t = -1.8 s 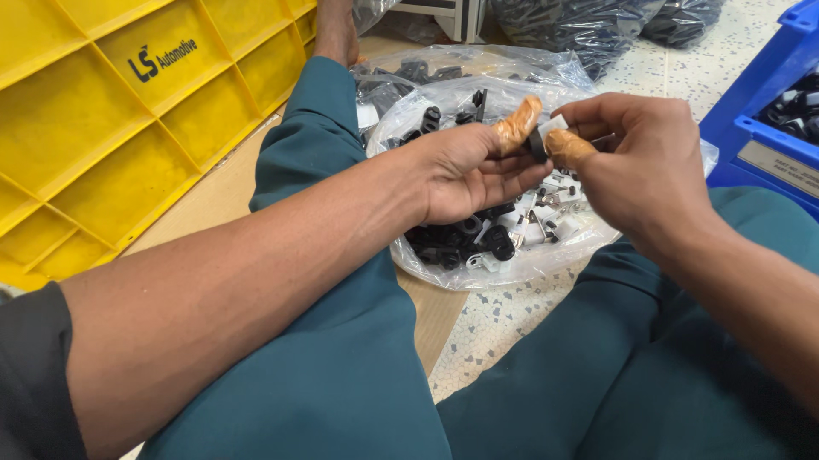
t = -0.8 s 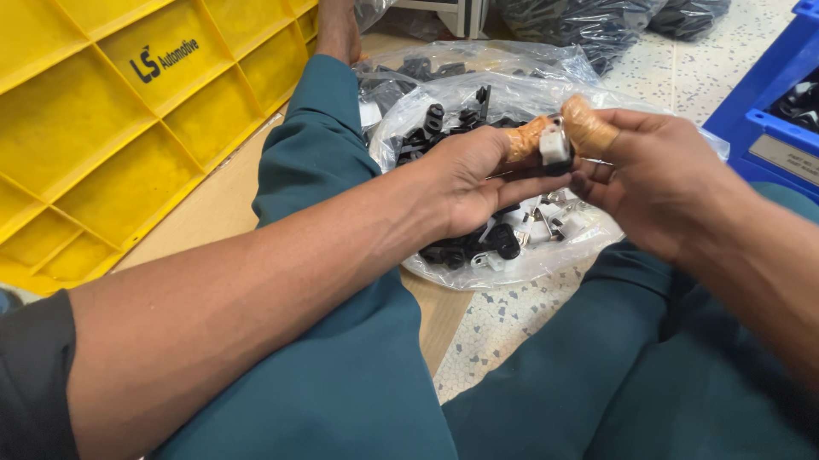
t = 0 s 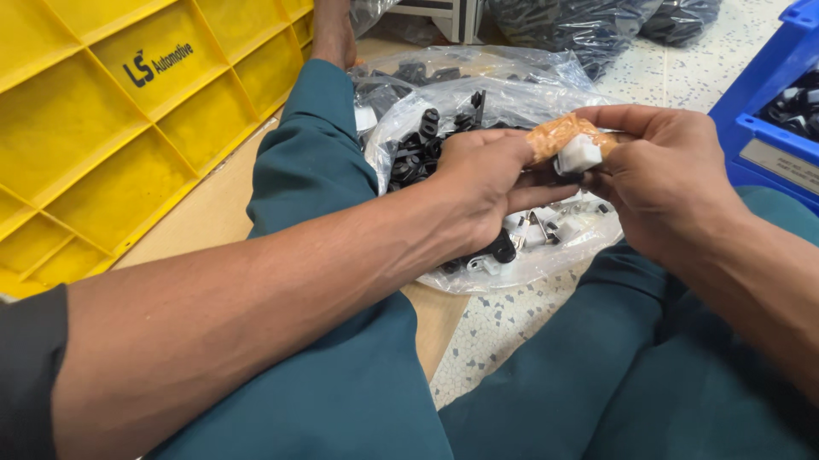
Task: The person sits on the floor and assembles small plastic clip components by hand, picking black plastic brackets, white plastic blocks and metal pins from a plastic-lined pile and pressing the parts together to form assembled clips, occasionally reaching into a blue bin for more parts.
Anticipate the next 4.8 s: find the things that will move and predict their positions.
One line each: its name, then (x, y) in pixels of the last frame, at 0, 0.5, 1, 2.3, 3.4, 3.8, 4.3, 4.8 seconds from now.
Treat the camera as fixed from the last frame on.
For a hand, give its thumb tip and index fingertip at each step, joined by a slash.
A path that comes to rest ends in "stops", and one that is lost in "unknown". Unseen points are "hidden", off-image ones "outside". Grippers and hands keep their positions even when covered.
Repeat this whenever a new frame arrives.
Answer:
black plastic bracket: (563, 171) (568, 175) (523, 141) (579, 155) hidden hidden hidden hidden
white plastic block with metal clip: (578, 155) (575, 153) (537, 127) (562, 116) hidden hidden hidden hidden
left hand: (542, 148)/(557, 147) (549, 136)/(563, 145) (520, 115)/(542, 135) (562, 141)/(577, 140) (364, 38)/(355, 27) (477, 10)/outside (532, 152)/(539, 140) (503, 186)/(518, 187)
right hand: (581, 142)/(575, 121) (589, 99)/(564, 109) (577, 123)/(560, 128) (599, 124)/(570, 116) (653, 122)/(643, 118) (588, 210)/(574, 185) (584, 210)/(562, 191) (565, 212)/(556, 196)

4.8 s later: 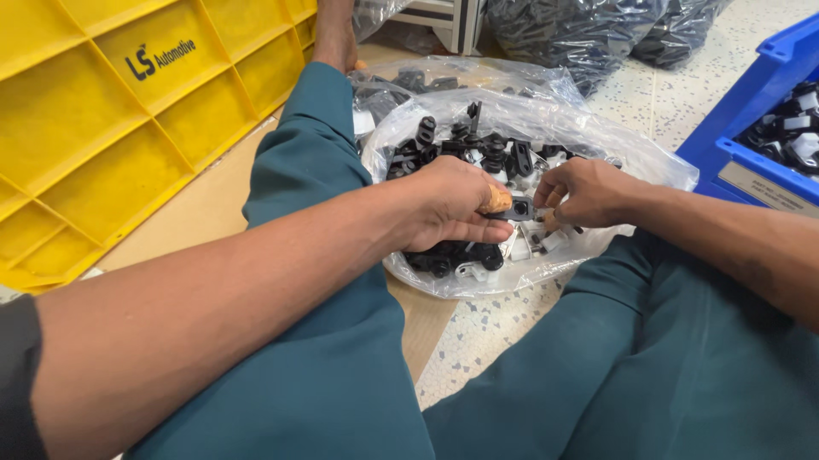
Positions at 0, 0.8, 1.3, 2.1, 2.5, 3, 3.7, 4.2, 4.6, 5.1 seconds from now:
black plastic bracket: (514, 208) (506, 195) (495, 192) (507, 184) (520, 182) (528, 141) (546, 170) (551, 160) (553, 183) (563, 195)
white plastic block with metal clip: hidden hidden (540, 204) (576, 147) (556, 168) (563, 161) (568, 165) (571, 156) (566, 171) (559, 175)
left hand: (493, 195)/(508, 197) (492, 185)/(501, 187) (483, 175)/(491, 180) (491, 175)/(496, 183) (501, 171)/(515, 172) (520, 173)/(532, 151) (527, 153)/(539, 167) (526, 182)/(547, 157) (537, 161)/(555, 160) (543, 171)/(566, 169)
right hand: (551, 223)/(543, 207) (539, 212)/(531, 206) (531, 228)/(526, 207) (576, 162)/(570, 146) (554, 180)/(562, 153) (562, 179)/(561, 155) (576, 169)/(571, 153) (599, 187)/(581, 158) (597, 167)/(577, 155) (583, 165)/(568, 156)

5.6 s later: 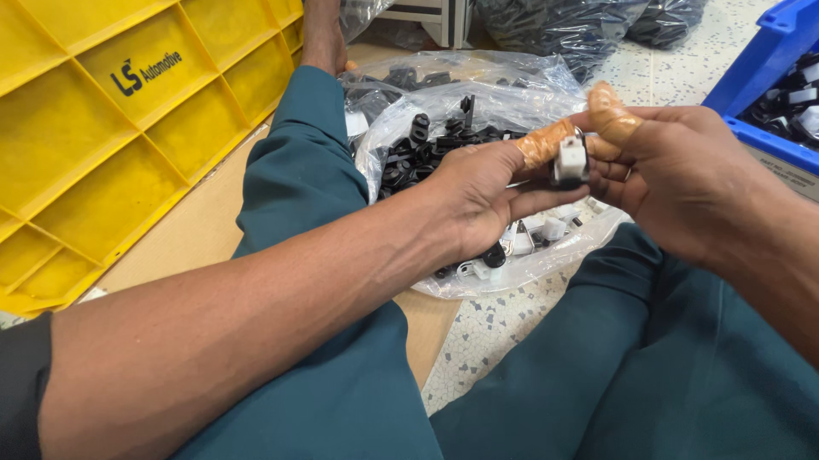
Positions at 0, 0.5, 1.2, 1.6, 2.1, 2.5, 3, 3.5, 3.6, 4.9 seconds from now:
black plastic bracket: (569, 180) (567, 196) (530, 155) (561, 172) (570, 182) (582, 187) hidden hidden hidden hidden
white plastic block with metal clip: (571, 158) (579, 177) (533, 132) (530, 146) (550, 147) (561, 151) hidden hidden hidden hidden
black plastic bracket: hidden hidden hidden hidden hidden hidden hidden (483, 149) (484, 148) (511, 122)
left hand: (553, 142)/(570, 152) (551, 152)/(565, 160) (515, 117)/(535, 146) (549, 165)/(552, 160) (560, 180)/(576, 175) (560, 183)/(584, 177) (502, 185)/(491, 172) (470, 135)/(459, 133) (446, 118)/(446, 114) (512, 157)/(519, 136)
right hand: (596, 134)/(568, 122) (570, 127)/(554, 129) (578, 144)/(557, 149) (593, 159)/(566, 156) (583, 159)/(568, 159) (588, 142)/(571, 134) (719, 58)/(684, 51) (553, 239)/(548, 210) (549, 212)/(555, 190) (542, 156)/(542, 130)

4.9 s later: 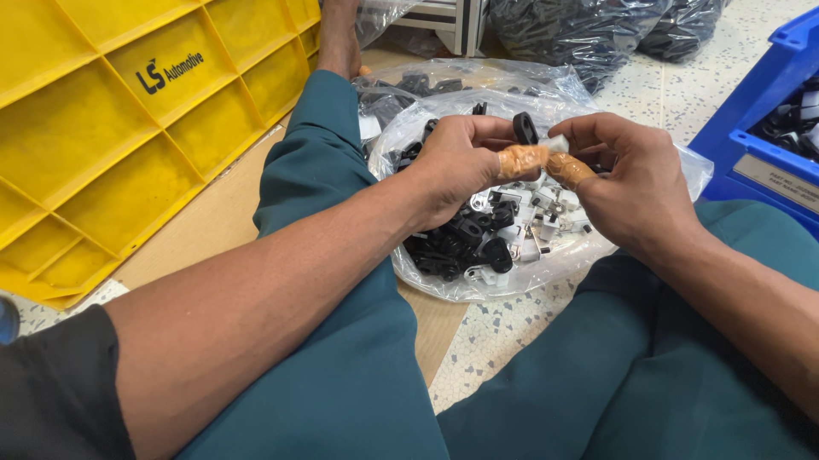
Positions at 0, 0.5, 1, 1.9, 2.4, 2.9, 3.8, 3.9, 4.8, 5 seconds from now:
black plastic bracket: (525, 129) (558, 140) (557, 163) (574, 183) (572, 186) (578, 203) (573, 183) (581, 174) hidden hidden
white plastic block with metal clip: (555, 144) (563, 173) (567, 139) (571, 164) (585, 168) (586, 185) (550, 148) (552, 151) hidden hidden
left hand: (525, 163)/(532, 143) (528, 153)/(542, 132) (543, 148)/(551, 157) (553, 163)/(574, 158) (561, 152)/(568, 153) (576, 159)/(584, 176) (555, 169)/(573, 167) (556, 171)/(579, 163) (516, 160)/(532, 132) (494, 220)/(497, 202)
right hand: (555, 163)/(555, 139) (575, 152)/(544, 152) (573, 148)/(571, 125) (608, 157)/(592, 143) (609, 124)/(579, 128) (587, 132)/(571, 134) (581, 157)/(579, 162) (595, 153)/(589, 159) (707, 82)/(675, 77) (696, 102)/(658, 104)

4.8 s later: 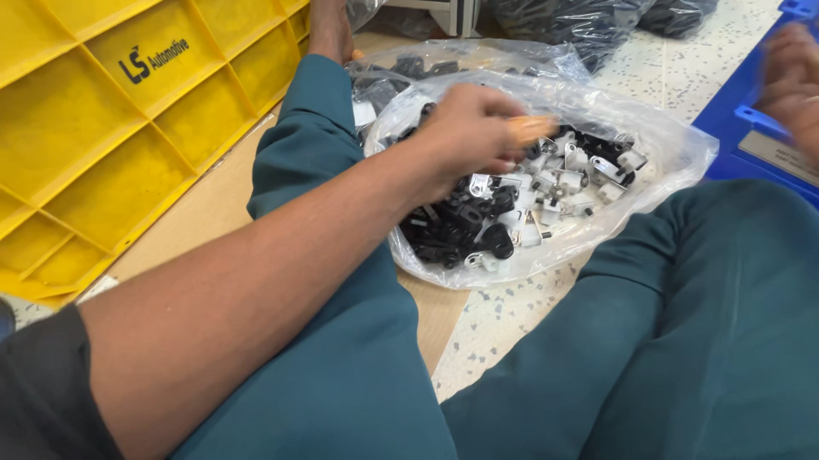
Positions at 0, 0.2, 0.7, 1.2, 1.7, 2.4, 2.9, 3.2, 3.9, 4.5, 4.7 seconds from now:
black plastic bracket: (495, 240) (495, 240) (516, 236) hidden hidden (543, 93) (549, 140) (556, 135) (570, 139) (578, 147) (581, 164)
white plastic block with metal clip: hidden hidden hidden (558, 152) (547, 143) (570, 115) (567, 125) (575, 98) (565, 118) (590, 125) (591, 144)
left hand: (517, 142)/(533, 112) (495, 205)/(498, 187) (493, 240)/(515, 227) (472, 142)/(482, 133) (498, 157)/(506, 145) (532, 133)/(544, 111) (533, 132)/(542, 146) (536, 129)/(548, 110) (549, 118)/(570, 119) (559, 109)/(573, 113) (563, 117)/(576, 127)
right hand: (720, 52)/(684, 49) (707, 75)/(666, 79) (552, 217)/(548, 201) (562, 153)/(569, 143) (541, 163)/(534, 119) (589, 140)/(576, 108) (586, 136)/(576, 121) (602, 128)/(581, 107) (601, 98)/(584, 94) (606, 99)/(582, 90) (593, 82)/(562, 91)

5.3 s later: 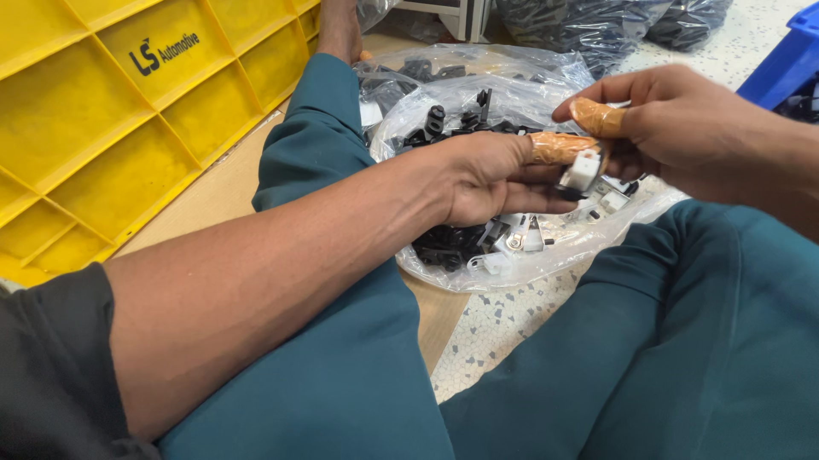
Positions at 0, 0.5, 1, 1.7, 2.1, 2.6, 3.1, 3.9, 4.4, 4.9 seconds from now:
black plastic bracket: (568, 192) (576, 167) (602, 168) hidden hidden hidden hidden hidden hidden hidden
white plastic block with metal clip: (582, 170) (554, 132) (580, 129) hidden hidden hidden hidden hidden hidden hidden
black plastic bracket: hidden hidden hidden hidden hidden hidden (494, 120) (564, 96) (568, 128) (569, 149)
white plastic block with metal clip: hidden hidden hidden hidden hidden hidden (593, 124) (592, 126) (594, 119) (587, 108)
left hand: (569, 142)/(583, 154) (565, 159)/(564, 142) (582, 155)/(595, 149) (520, 137)/(534, 113) (502, 246)/(494, 210) (517, 215)/(525, 184) (511, 146)/(520, 127) (554, 138)/(569, 121) (544, 129)/(558, 131) (554, 144)/(570, 117)
right hand: (587, 116)/(565, 132) (603, 160)/(586, 155) (615, 130)/(596, 128) (702, 111)/(697, 81) (550, 237)/(548, 235) (539, 232)/(535, 223) (596, 142)/(587, 127) (601, 141)/(589, 122) (619, 143)/(604, 119) (621, 147)/(596, 120)

